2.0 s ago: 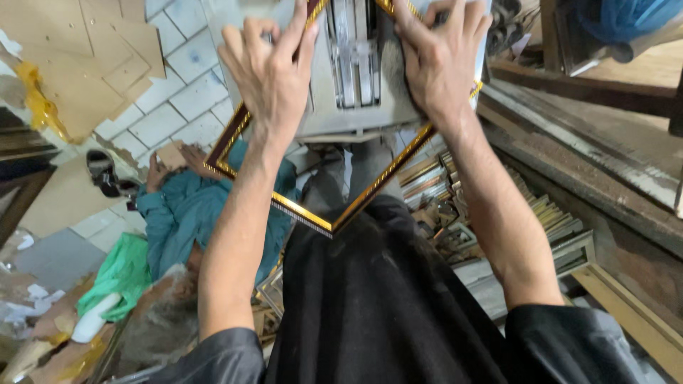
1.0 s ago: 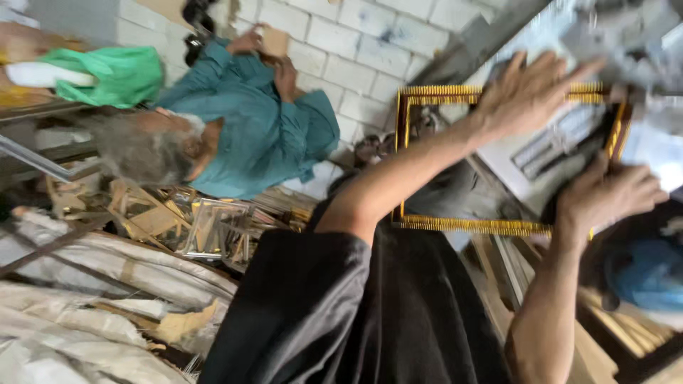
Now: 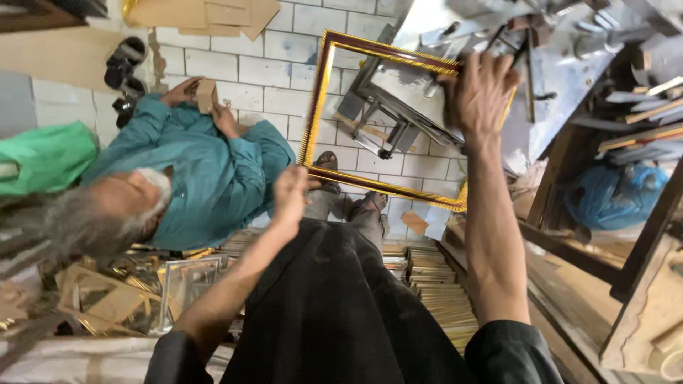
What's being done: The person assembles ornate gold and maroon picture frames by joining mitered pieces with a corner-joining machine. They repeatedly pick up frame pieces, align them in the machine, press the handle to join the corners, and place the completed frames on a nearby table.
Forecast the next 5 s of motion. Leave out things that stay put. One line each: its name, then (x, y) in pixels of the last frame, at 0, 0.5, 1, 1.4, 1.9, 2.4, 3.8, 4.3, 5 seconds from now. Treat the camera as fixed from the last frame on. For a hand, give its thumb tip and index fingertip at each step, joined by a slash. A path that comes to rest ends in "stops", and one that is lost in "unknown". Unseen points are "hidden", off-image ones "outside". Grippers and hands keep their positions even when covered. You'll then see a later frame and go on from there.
gold and maroon picture frame: (406, 123) (400, 154) (446, 138) (472, 119) (471, 122) (473, 118) (515, 156) hidden hidden
left hand: (305, 168)/(308, 166) (506, 91)/(501, 80) (492, 83)/(496, 68) (489, 66)/(503, 46) (494, 63)/(502, 45) (489, 65)/(500, 42) (498, 94)/(493, 64) (562, 113)/(580, 89) (582, 117)/(603, 97)
right hand: (444, 80)/(469, 69) (388, 225)/(377, 236) (522, 122)/(535, 103) (541, 105)/(554, 82) (541, 107)/(556, 83) (542, 105)/(554, 80) (504, 220)/(513, 200) unknown

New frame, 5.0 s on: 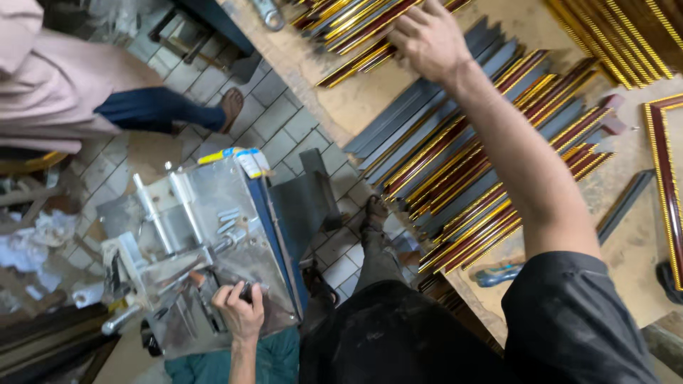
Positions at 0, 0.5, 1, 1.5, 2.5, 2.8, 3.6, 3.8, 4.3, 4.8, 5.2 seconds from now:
short gold and maroon molding strip: (374, 48) (334, 238) (295, 272) (223, 330) (138, 345) (131, 350) (129, 347) (135, 348) (171, 383) (389, 277) (651, 150)
long gold and maroon molding strip: hidden hidden (512, 209) (506, 164) (238, 301) (253, 283) (263, 269) (269, 269) (286, 278) (598, 202) (627, 247)
long gold and maroon molding strip: hidden hidden hidden hidden hidden hidden hidden hidden hidden (470, 220) (524, 213)
left hand: (257, 287)/(240, 285) (301, 260)/(330, 249) (307, 266)/(316, 263) (255, 319)/(261, 312) (157, 330)/(144, 325) (153, 333)/(140, 327) (153, 330)/(143, 325) (156, 327)/(147, 322) (157, 378)/(149, 368) (270, 248)/(262, 232) (352, 75)/(346, 58)
right hand: (395, 51)/(392, 35) (348, 261)/(352, 255) (504, 191)/(539, 183) (512, 157)/(527, 153) (204, 341)/(192, 337) (196, 315)/(183, 309) (186, 322)/(184, 320) (186, 320)/(179, 314) (279, 363)/(256, 355) (537, 293)/(545, 281) (503, 226)/(510, 230)

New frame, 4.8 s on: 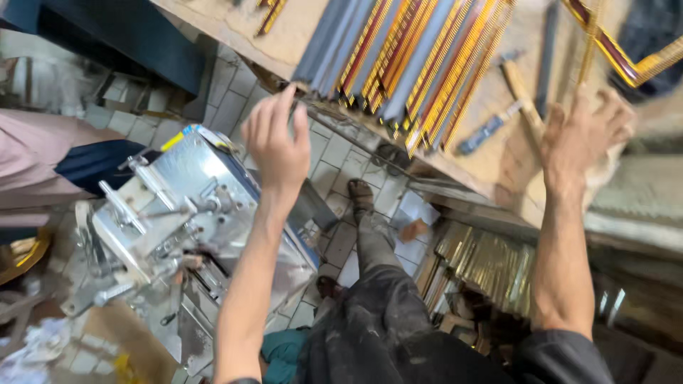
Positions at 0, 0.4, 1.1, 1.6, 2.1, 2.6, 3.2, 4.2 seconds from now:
short gold and maroon molding strip: (418, 136) outside hidden hidden hidden hidden hidden hidden
long gold and maroon molding strip: (585, 64) (628, 97) (628, 97) hidden hidden hidden hidden (571, 19)
short gold and maroon molding strip: hidden outside (287, 199) (222, 290) (226, 288) (226, 286) (227, 279) hidden
long gold and maroon molding strip: (475, 75) (521, 49) (415, 124) (305, 262) (297, 243) (292, 244) (294, 240) (319, 293)
left hand: (300, 107)/(289, 88) outside (283, 222)/(274, 205) (232, 289)/(221, 283) (237, 280)/(224, 274) (235, 274)/(217, 271) (232, 265)/(224, 264) (302, 299)/(292, 297)
right hand: (560, 109)/(563, 96) (506, 72)/(514, 75) (440, 174)/(435, 145) (299, 263)/(289, 257) (276, 245)/(263, 237) (264, 250)/(270, 246) (262, 242)/(268, 237) (579, 50)/(605, 50)

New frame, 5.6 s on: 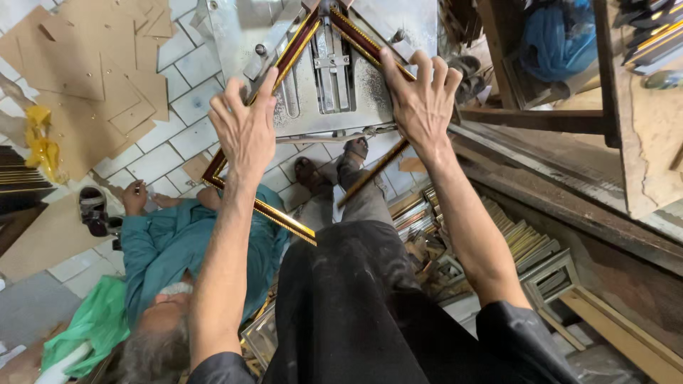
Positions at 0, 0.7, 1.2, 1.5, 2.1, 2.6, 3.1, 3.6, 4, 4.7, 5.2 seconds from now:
gold and maroon picture frame: hidden (331, 124) (323, 121) (324, 121) (314, 122) (261, 164) (309, 158) (327, 109) (331, 109) (330, 125) (324, 120)
left hand: (276, 100)/(274, 74) (304, 70)/(299, 51) (302, 53)/(290, 35) (302, 57)/(295, 47) (273, 178)/(222, 172) (180, 213)/(189, 216) (343, 47)/(332, 39) (300, 71)/(292, 49) (307, 55)/(298, 36) (306, 55)/(302, 36) (300, 55)/(282, 17)
right hand: (404, 78)/(387, 50) (386, 72)/(374, 45) (371, 56)/(371, 38) (374, 58)/(368, 37) (380, 80)/(376, 62) (299, 119)/(308, 99) (362, 208)/(369, 217) (388, 61)/(382, 41) (383, 54)/(376, 28) (377, 48)/(370, 23) (376, 47)/(369, 20)

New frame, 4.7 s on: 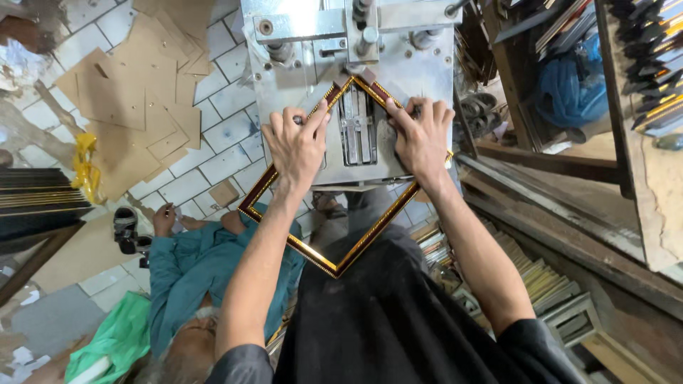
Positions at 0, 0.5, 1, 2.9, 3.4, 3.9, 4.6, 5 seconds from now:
gold and maroon picture frame: (346, 179) (339, 173) (392, 200) outside hidden hidden hidden hidden
left hand: (326, 114)/(323, 98) (320, 114)/(305, 83) (344, 179)/(316, 159) (449, 112)/(446, 95) (445, 141)/(440, 128) (418, 156)/(413, 157) (277, 368)/outside (244, 350)/(233, 368)
right hand: (394, 112)/(387, 91) (392, 109)/(386, 86) (417, 243)/(415, 228) outside unknown

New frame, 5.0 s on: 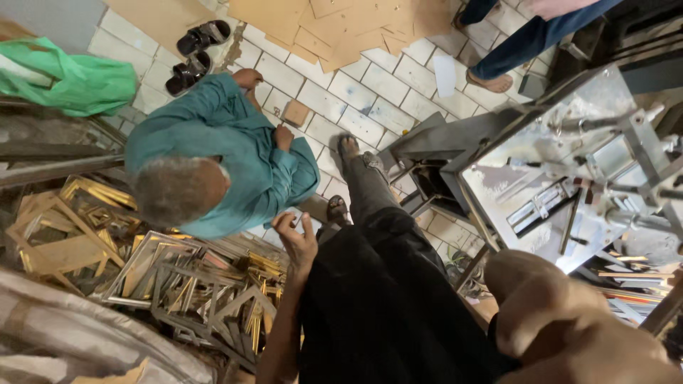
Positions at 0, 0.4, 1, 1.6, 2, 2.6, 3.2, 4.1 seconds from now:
left hand: (305, 214)/(290, 212) (285, 153)/(271, 153) (202, 12)/(188, 16) outside outside outside (451, 159)/(468, 163) (411, 176)/(421, 188)
right hand: outside (451, 58)/(410, 67) (385, 51)/(382, 53) (352, 47)/(353, 53) (365, 40)/(369, 46) (335, 159)/(335, 163) (305, 206)/(313, 200) (488, 377)/(485, 372)

